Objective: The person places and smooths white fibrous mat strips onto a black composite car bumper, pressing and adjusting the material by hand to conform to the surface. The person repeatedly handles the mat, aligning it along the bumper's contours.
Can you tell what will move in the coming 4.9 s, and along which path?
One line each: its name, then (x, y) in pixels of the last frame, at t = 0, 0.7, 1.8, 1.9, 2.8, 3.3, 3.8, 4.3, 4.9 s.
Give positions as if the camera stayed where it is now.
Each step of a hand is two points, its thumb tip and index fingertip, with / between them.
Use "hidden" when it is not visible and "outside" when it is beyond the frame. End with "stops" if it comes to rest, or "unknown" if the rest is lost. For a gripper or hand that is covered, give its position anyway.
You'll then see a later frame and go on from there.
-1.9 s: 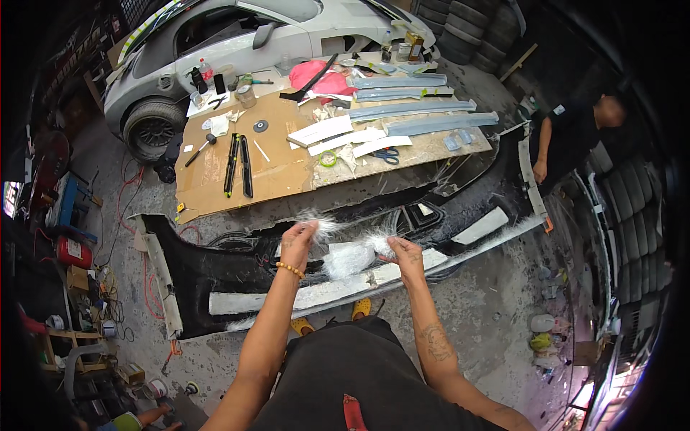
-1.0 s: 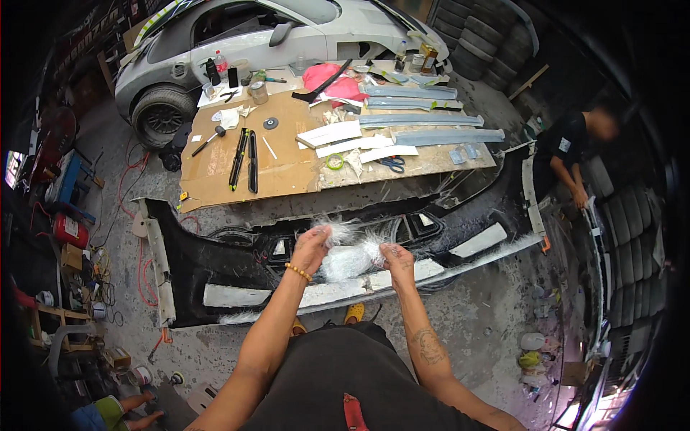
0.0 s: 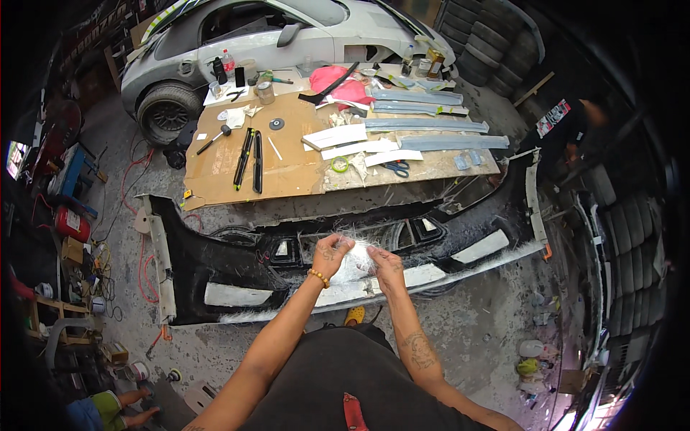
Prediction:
white fiberglass tuft: (357, 250) (358, 246) (361, 252) (362, 254) (354, 251) (360, 253) (378, 260) (361, 255) (357, 256)
left hand: (352, 243)/(348, 244) (352, 241)/(349, 243) (363, 254)/(354, 253) (363, 253)/(353, 252) (355, 252)/(349, 252) (362, 255)/(357, 255) (373, 260)/(367, 258) (354, 255)/(347, 260) (358, 248)/(355, 249)
right hand: (370, 249)/(366, 249) (369, 249)/(366, 246) (375, 249)/(371, 249) (377, 246)/(371, 246) (409, 280)/(403, 285) (409, 386)/(411, 385) (394, 255)/(384, 248) (367, 265)/(370, 261) (355, 270)/(359, 268)

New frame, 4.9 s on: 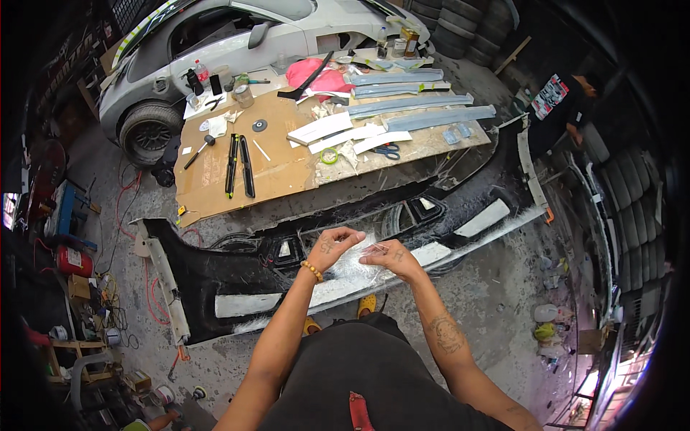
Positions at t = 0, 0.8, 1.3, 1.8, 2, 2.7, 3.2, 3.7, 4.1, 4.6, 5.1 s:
white fiberglass tuft: (362, 247) (360, 247) (316, 227) (359, 250) (352, 248) (335, 264) (308, 311) (292, 323) (272, 323) (263, 336) (241, 334)
left hand: (362, 238)/(359, 240) (354, 247)/(349, 245) (304, 218)/(305, 220) (350, 239)/(348, 240) (348, 240)/(345, 240) (322, 261)/(319, 264) (292, 306)/(290, 308) (284, 325)/(279, 318) (269, 326)/(269, 328) (259, 334)/(254, 337) (233, 334)/(229, 335)
right hand: (362, 261)/(365, 259) (366, 258)/(366, 254) (370, 254)/(370, 250) (372, 244)/(365, 248) (358, 254)/(357, 251) (352, 271)/(344, 261) (325, 314)/(312, 299) (303, 330)/(297, 316) (281, 326)/(277, 317) (263, 334)/(265, 332) (244, 332)/(248, 330)

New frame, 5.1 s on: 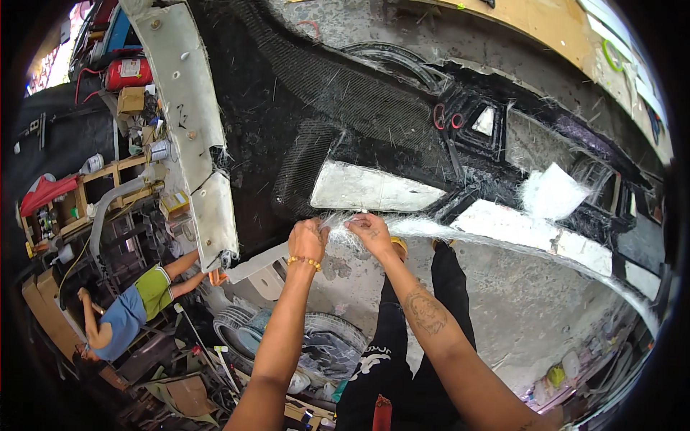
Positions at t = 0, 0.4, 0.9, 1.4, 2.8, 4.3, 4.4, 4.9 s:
left hand: (326, 228)/(317, 225) (324, 228)/(313, 229) (323, 229)/(312, 231) (321, 230)/(308, 231) (320, 237)/(324, 230) (313, 297)/(323, 290) (314, 296)/(324, 290) (311, 290)/(322, 284)
right hand: (346, 225)/(352, 221) (354, 220)/(363, 216) (359, 227)/(366, 222) (422, 229)/(426, 227) (351, 237)/(341, 227) (361, 236)/(348, 224) (359, 237)/(346, 227) (331, 231)/(326, 215)

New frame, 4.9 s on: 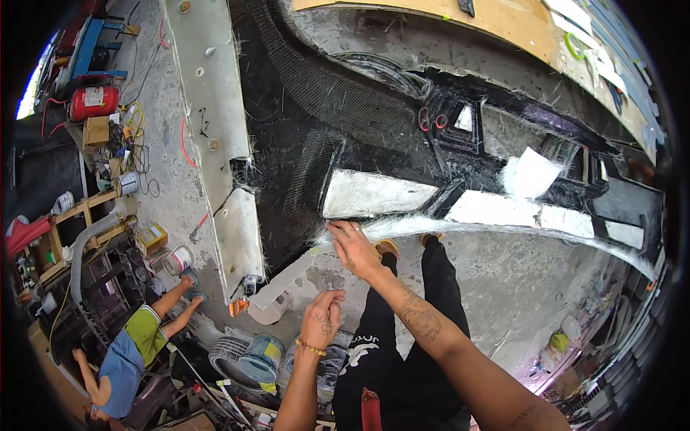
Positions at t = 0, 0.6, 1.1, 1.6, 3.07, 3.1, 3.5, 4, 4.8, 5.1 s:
white fiberglass tuft: hidden hidden hidden hidden (448, 229) (446, 232) (417, 229) (408, 229) (413, 223) (424, 216)
left hand: (331, 302)/(340, 294) (369, 268)/(380, 261) (484, 205)/(485, 204) (534, 181)/(525, 182) (452, 240)/(444, 235) (446, 244)/(439, 239) (406, 236)/(402, 237) (393, 232)/(391, 236) (397, 224)/(390, 225) (413, 226)/(408, 219)
right hand: (338, 241)/(331, 226) (450, 238)/(449, 225) (528, 181)/(527, 166) (539, 172)/(538, 177) (461, 220)/(452, 209) (459, 220)/(450, 207) (430, 221)/(428, 218) (422, 220)/(419, 216) (432, 205)/(428, 202) (437, 202)/(433, 202)

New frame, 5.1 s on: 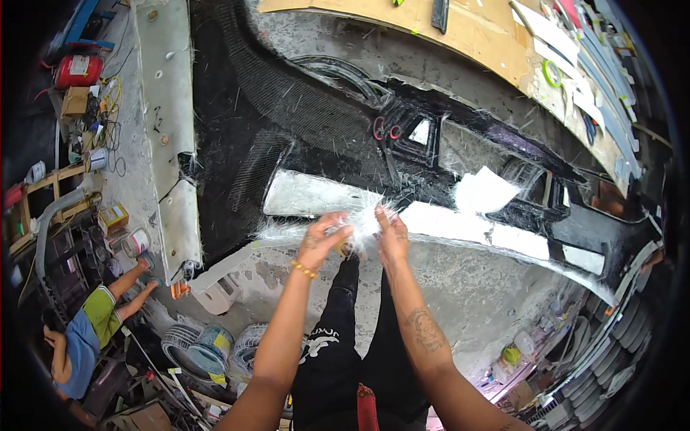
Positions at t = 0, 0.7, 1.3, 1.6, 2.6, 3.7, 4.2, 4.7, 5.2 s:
white fiberglass tuft: (363, 222) (363, 228) (364, 229) (359, 234) (350, 227) (359, 231) (360, 237) (350, 228) (357, 233)
left hand: (349, 230)/(346, 223) (348, 225)/(342, 225) (352, 222)/(348, 220) (356, 222)/(350, 222) (306, 219)/(305, 218) (340, 228)/(337, 228) (352, 238)/(351, 234) (323, 226)/(323, 222) (343, 233)/(344, 232)
right hand: (378, 209)/(376, 209) (378, 217)/(371, 215) (379, 223)/(376, 221) (366, 228)/(367, 223) (389, 224)/(393, 221) (382, 224)/(378, 223) (372, 229)/(370, 227) (387, 225)/(385, 226) (380, 229)/(371, 221)

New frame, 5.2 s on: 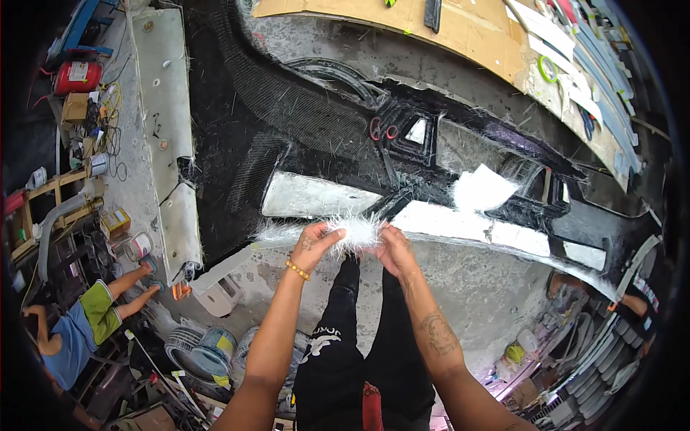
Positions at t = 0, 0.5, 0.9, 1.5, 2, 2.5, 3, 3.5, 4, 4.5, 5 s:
white fiberglass tuft: (357, 233) (331, 248) (312, 257) (265, 239) (266, 237) (261, 236) (250, 241) (249, 239) (251, 241) (258, 237) (271, 232)
left hand: (343, 232)/(344, 232) (324, 245)/(319, 246) (298, 258)/(290, 258) (252, 244)/(242, 245) (247, 245)/(235, 245) (246, 244)/(234, 245) (252, 279)/(241, 273) (261, 309)/(257, 304) (265, 313)/(262, 308) (280, 274)/(272, 249) (292, 260)/(281, 236)
right hand: (380, 228)/(371, 220) (339, 244)/(336, 240) (323, 253)/(316, 252) (271, 241)/(281, 236) (283, 237)/(293, 233) (277, 247)/(270, 238) (263, 253)/(252, 242) (264, 248)/(253, 241) (267, 247)/(259, 237) (289, 251)/(277, 235) (310, 251)/(304, 231)

